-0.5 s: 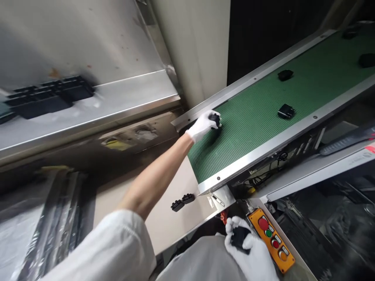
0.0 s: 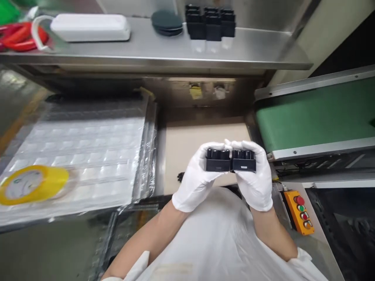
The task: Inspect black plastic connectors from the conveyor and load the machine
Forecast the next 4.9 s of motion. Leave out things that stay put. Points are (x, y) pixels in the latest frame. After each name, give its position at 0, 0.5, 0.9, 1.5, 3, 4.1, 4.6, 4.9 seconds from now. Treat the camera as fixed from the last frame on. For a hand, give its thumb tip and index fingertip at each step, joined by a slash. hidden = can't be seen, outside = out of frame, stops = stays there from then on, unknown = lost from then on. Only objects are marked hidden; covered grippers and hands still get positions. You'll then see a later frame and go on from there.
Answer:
black plastic connector: (218, 160) (144, 179) (179, 153) (196, 142) (185, 138) (181, 149) (182, 160) (185, 165)
black plastic connector: (244, 161) (182, 176) (205, 157) (226, 149) (220, 141) (222, 157) (210, 181) (213, 177)
left hand: (233, 171)/(221, 147) (176, 176)/(175, 154) (198, 164)/(201, 135) (213, 153)/(203, 128) (194, 143)/(201, 135) (202, 162)/(200, 150) (198, 161)/(201, 153) (196, 165)/(203, 158)
right hand: (234, 168)/(244, 145) (178, 180)/(175, 147) (201, 165)/(205, 135) (215, 153)/(227, 127) (213, 141)/(214, 130) (210, 168)/(206, 155) (206, 179)/(183, 170) (213, 176)/(193, 167)

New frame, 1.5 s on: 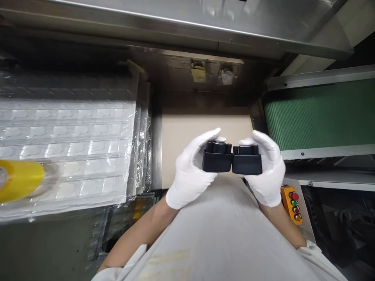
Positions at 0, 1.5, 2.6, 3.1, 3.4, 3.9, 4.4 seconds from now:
black plastic connector: (217, 158) (200, 149) (194, 162) (196, 176) (196, 178) (206, 171) (205, 161)
black plastic connector: (247, 160) (239, 149) (239, 167) (225, 197) (225, 187) (236, 166) (232, 159)
left hand: (230, 163)/(219, 131) (206, 148)/(213, 138) (215, 171)/(212, 155) (209, 169)/(214, 161) (205, 171)/(214, 164) (213, 170)/(214, 167) (213, 167)/(214, 156)
right hand: (231, 163)/(250, 133) (230, 147)/(231, 133) (223, 178)/(220, 165) (218, 190)/(193, 182) (223, 184)/(202, 174) (231, 174)/(232, 163) (225, 170)/(224, 161)

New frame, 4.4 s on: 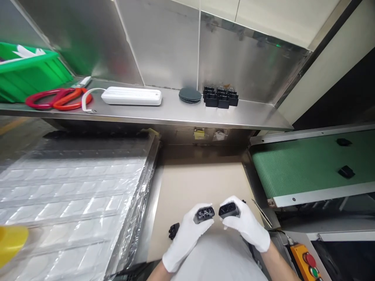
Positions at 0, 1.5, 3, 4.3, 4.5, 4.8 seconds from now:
black plastic connector: (204, 214) (240, 214) (198, 239) (220, 203) (224, 198) (231, 198)
black plastic connector: (229, 210) (251, 196) (241, 204) (240, 191) (239, 195) (239, 197)
left hand: (212, 221)/(212, 208) (246, 212)/(240, 220) (202, 233)/(204, 239) (225, 204)/(219, 209) (225, 201)/(222, 202) (229, 201)/(228, 200)
right hand: (224, 223)/(221, 213) (253, 200)/(248, 199) (237, 212)/(239, 206) (245, 197)/(243, 195) (243, 197)/(241, 196) (242, 197)/(241, 195)

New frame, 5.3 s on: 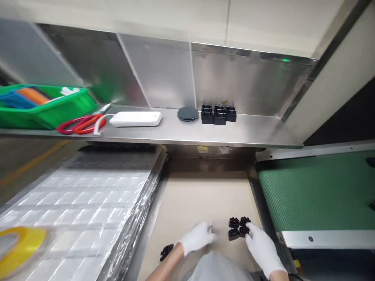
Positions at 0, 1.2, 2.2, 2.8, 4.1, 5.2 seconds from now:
white power bank with cable: (136, 119) (143, 118) (209, 211) (232, 212) (221, 225) (220, 230)
left hand: (212, 239)/(214, 236) (126, 129)/(135, 122) (198, 225)/(201, 203) (196, 217)/(194, 195) (193, 211)/(204, 212) (214, 221)/(208, 214)
right hand: (250, 235)/(245, 226) (231, 233)/(227, 229) (208, 220)/(212, 210) (241, 217)/(242, 207) (247, 221)/(234, 214) (242, 231)/(227, 219)

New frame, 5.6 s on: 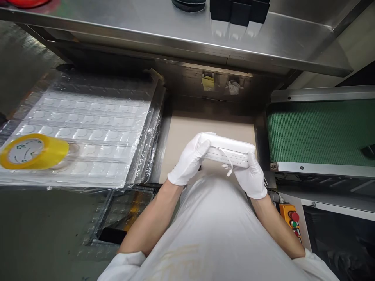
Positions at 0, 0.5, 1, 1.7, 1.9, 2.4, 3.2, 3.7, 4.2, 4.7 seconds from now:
white power bank with cable: (226, 151) (224, 152) (227, 155) (228, 154) (230, 155) (225, 175) (125, 21) hidden hidden hidden
left hand: (212, 139)/(215, 136) (218, 143)/(210, 135) (223, 150)/(213, 139) (225, 152)/(211, 136) (231, 156)/(219, 142) (227, 165)/(215, 171) (145, 12)/(137, 25) unknown
right hand: (250, 150)/(236, 144) (239, 160)/(239, 140) (238, 153)/(246, 138) (247, 153)/(249, 139) (244, 154)/(248, 138) (229, 153)/(227, 133) (240, 150)/(236, 145) (244, 174)/(240, 168) (279, 201)/(276, 213) outside

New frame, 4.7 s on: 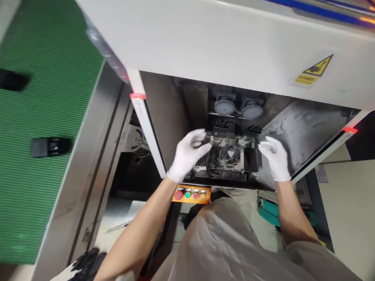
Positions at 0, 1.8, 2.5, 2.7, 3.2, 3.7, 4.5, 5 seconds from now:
black plastic connector: (222, 125) outside outside outside outside outside outside outside
black plastic connector: (255, 130) hidden outside outside outside stops
left hand: (213, 145)/(205, 132) outside outside outside outside unknown

